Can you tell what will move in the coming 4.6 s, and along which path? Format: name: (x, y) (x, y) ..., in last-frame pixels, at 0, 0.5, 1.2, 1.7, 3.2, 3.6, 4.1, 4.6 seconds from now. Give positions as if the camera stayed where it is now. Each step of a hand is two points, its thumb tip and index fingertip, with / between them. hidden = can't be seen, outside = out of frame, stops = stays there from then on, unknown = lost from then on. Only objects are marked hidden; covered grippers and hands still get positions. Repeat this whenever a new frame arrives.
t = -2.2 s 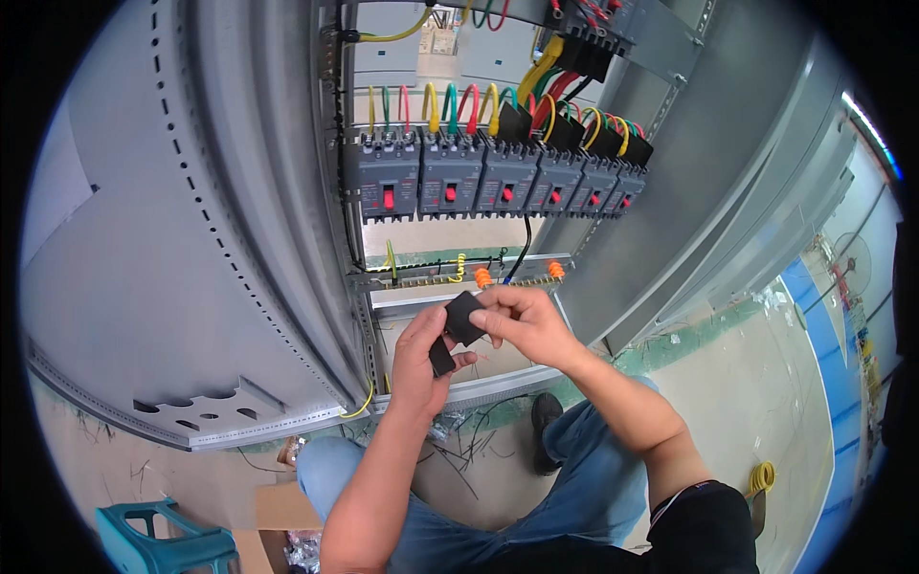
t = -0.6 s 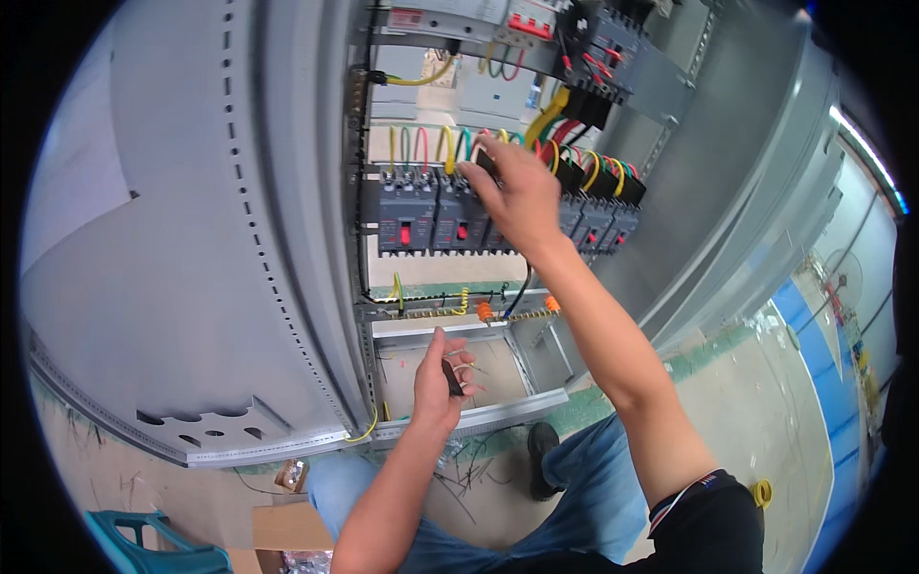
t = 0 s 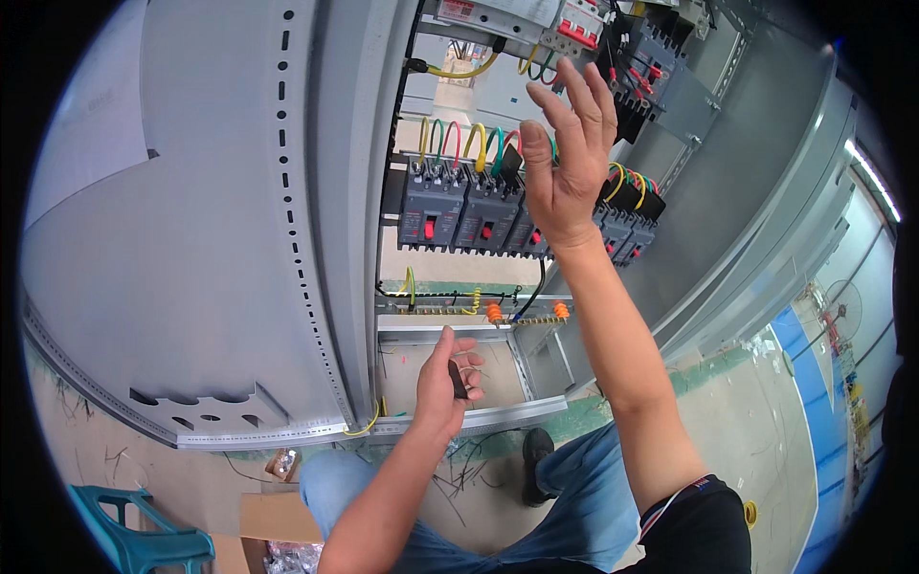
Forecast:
black square insulating plate: (457, 379) (458, 370) (500, 332) (485, 346) (513, 181) (507, 166) (502, 157) (502, 157)
black square insulating plate: hidden hidden (472, 388) (453, 366) (446, 355) (442, 360) (447, 359) (451, 361)
left hand: (444, 330)/(472, 344) (432, 318)/(472, 326) (486, 345)/(490, 350) (477, 352)/(471, 352) (418, 313)/(449, 316) (419, 316)/(451, 325) (423, 315)/(456, 326) (429, 317)/(461, 327)
right hand: (516, 121)/(528, 90) (481, 351)/(471, 294) (515, 330)/(512, 346) (501, 363)/(492, 321) (514, 190)/(520, 201) (505, 173)/(534, 172) (527, 162)/(533, 133) (490, 137)/(507, 120)

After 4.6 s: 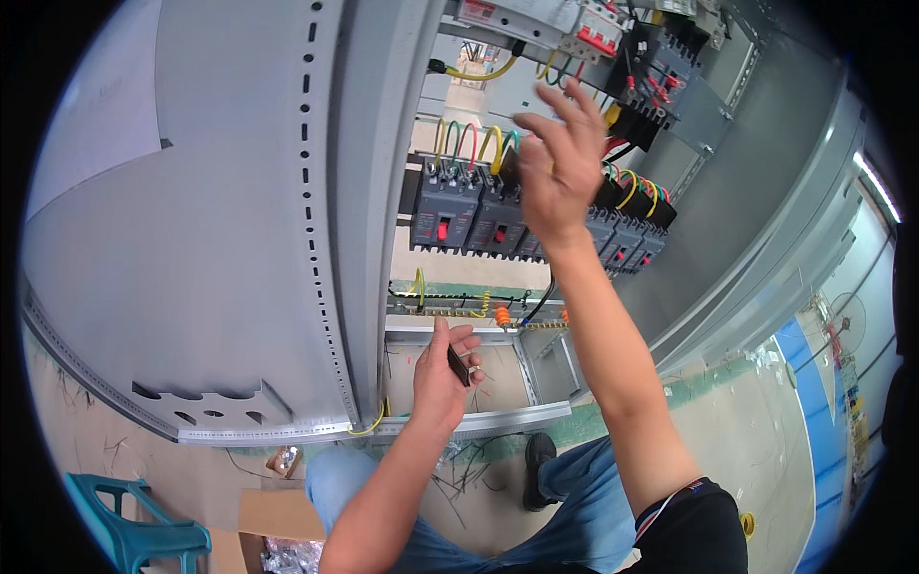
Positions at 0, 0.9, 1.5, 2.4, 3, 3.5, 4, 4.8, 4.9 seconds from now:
black square insulating plate: (458, 364) (464, 364) (458, 356) (495, 315) (485, 287) (470, 179) (485, 180) stops
black square insulating plate: hidden hidden hidden (459, 375) (459, 359) (446, 351) stops
left hand: (438, 319)/(469, 331) (440, 319)/(472, 332) (437, 312)/(473, 315) (462, 327)/(474, 325) (483, 335)/(473, 319) stops
right hand: (506, 141)/(523, 125) (507, 139)/(535, 103) (480, 353)/(469, 284) (511, 305)/(502, 326) (496, 296)/(493, 290) (484, 180)/(481, 170) (496, 187)/(493, 177) (499, 176)/(496, 165) (497, 178)/(495, 166)

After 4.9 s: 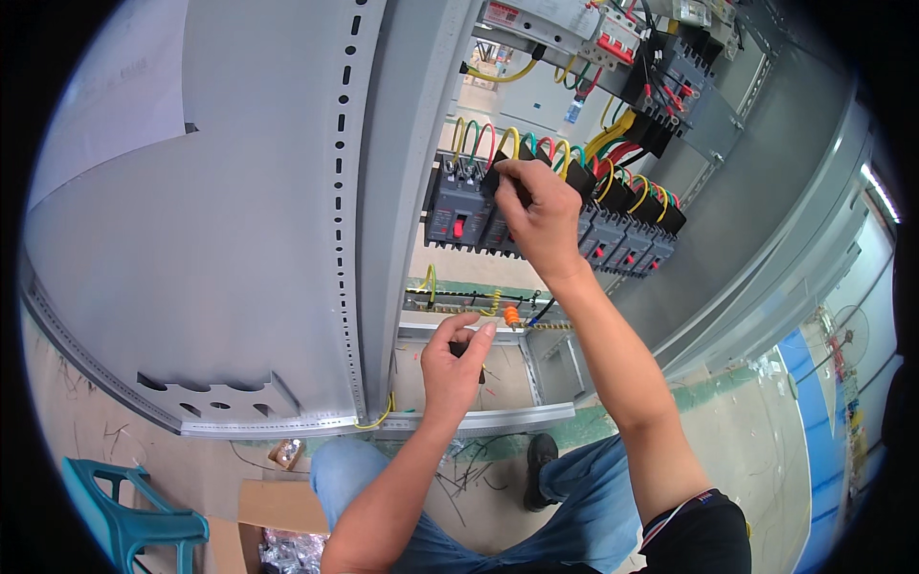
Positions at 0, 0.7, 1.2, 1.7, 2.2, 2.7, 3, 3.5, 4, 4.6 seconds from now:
black square insulating plate: (495, 174) (492, 171) (490, 163) (489, 160) (487, 157) (485, 154) (485, 154) (485, 154) hidden hidden
black square insulating plate: (458, 349) (460, 349) (462, 352) (467, 354) (475, 369) (481, 341) (504, 331) (506, 224) (481, 172) (473, 160)
left hand: (491, 328)/(481, 318) (493, 328)/(481, 318) (494, 330)/(482, 320) (499, 333)/(489, 323) (472, 318)/(480, 319) (454, 320)/(474, 317) (484, 335)/(487, 326) (473, 319)/(479, 309) (468, 322)/(473, 313) (476, 209)/(437, 180)
right hand: (508, 179)/(506, 167) (500, 179)/(500, 165) (487, 174)/(502, 147) (475, 111)/(485, 78) (472, 137)/(488, 97) (493, 340)/(488, 333) (519, 330)/(516, 328) (512, 244)/(515, 211) (484, 183)/(490, 153) (469, 141)/(492, 136)

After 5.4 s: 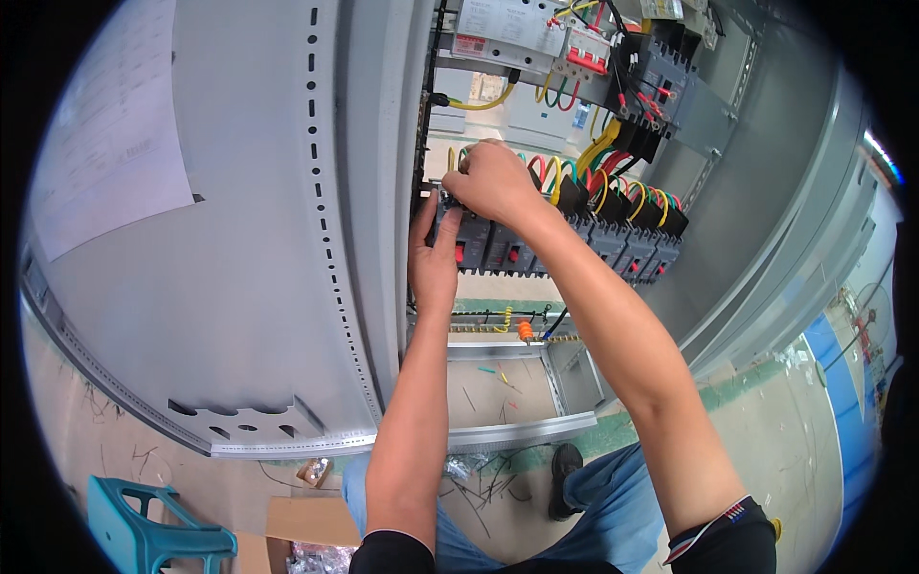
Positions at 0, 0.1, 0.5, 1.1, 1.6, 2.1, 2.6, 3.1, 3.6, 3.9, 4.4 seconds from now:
left hand: (457, 208)/(437, 192) (458, 208)/(440, 192) (461, 208)/(445, 193) (450, 207)/(432, 196) (432, 192)/(421, 179) (395, 198)/(366, 186) (407, 250)/(385, 236) (571, 362)/(536, 368) (609, 451)/(570, 461) (626, 474)/(593, 479) (826, 126)/(789, 81)
right hand: (457, 178)/(475, 180) (458, 174)/(473, 173) (461, 188)/(471, 184) (487, 260)/(498, 225) (644, 431)/(643, 418) (631, 518)/(620, 503) (605, 469)/(604, 462) (704, 421)/(700, 426) (724, 424)/(722, 430) (726, 439)/(726, 447) (722, 366)/(721, 374)

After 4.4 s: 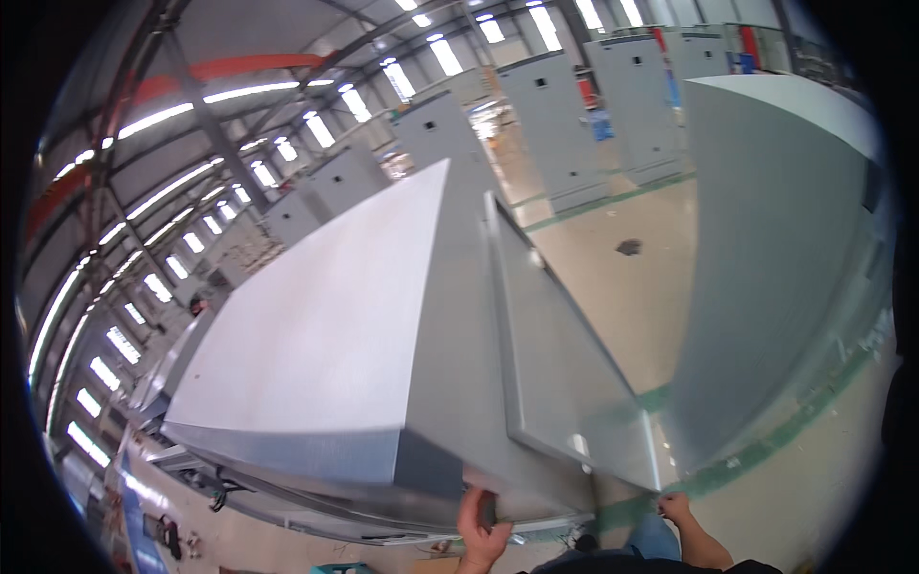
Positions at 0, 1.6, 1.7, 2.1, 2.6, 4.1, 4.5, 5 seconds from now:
left hand: (515, 518)/(489, 488) (505, 531)/(479, 536) (471, 545)/(439, 549) (376, 491)/(341, 498) (419, 459)/(401, 464) (426, 477)/(432, 472) (428, 486)/(415, 486) (423, 459)/(406, 448)
right hand: (658, 504)/(658, 509) (649, 443)/(654, 443) (645, 443)/(651, 443) (655, 424)/(661, 425) (667, 428)/(673, 429) (670, 451)/(670, 446) (672, 435)/(675, 436) (683, 451)/(686, 454)

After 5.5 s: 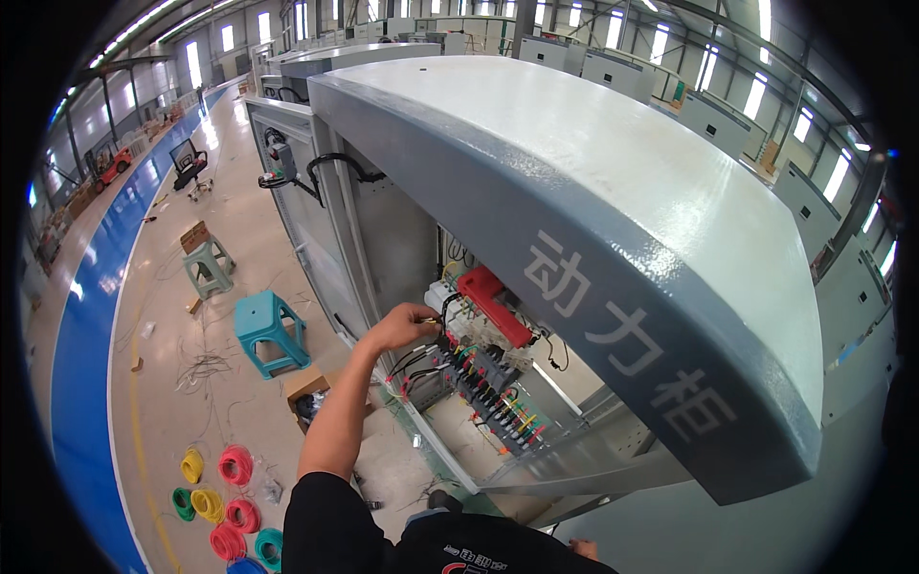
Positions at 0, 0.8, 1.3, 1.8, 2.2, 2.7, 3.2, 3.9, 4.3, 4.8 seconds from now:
wire bundle with red terminals: (435, 333) (452, 381) (456, 373) (460, 364) (447, 341) (438, 342) (401, 284) (432, 234) (461, 246) (487, 371)
left hand: (435, 328)/(440, 322) (452, 361)/(453, 358) (418, 362)/(420, 364) (443, 370)/(448, 369) (410, 331)/(413, 334) (400, 325)/(408, 336) (351, 432)/(354, 427) (332, 512)/(335, 515) (310, 491)/(312, 494) (289, 400)/(290, 402)
right hand: (571, 538)/(570, 541) (568, 523)/(566, 528) (574, 525)/(571, 531) (573, 517)/(572, 520) (521, 549)/(521, 554) (459, 436)/(484, 413) (411, 302)/(414, 286) (470, 249)/(449, 251) (470, 263)/(464, 260) (499, 370)/(497, 356)

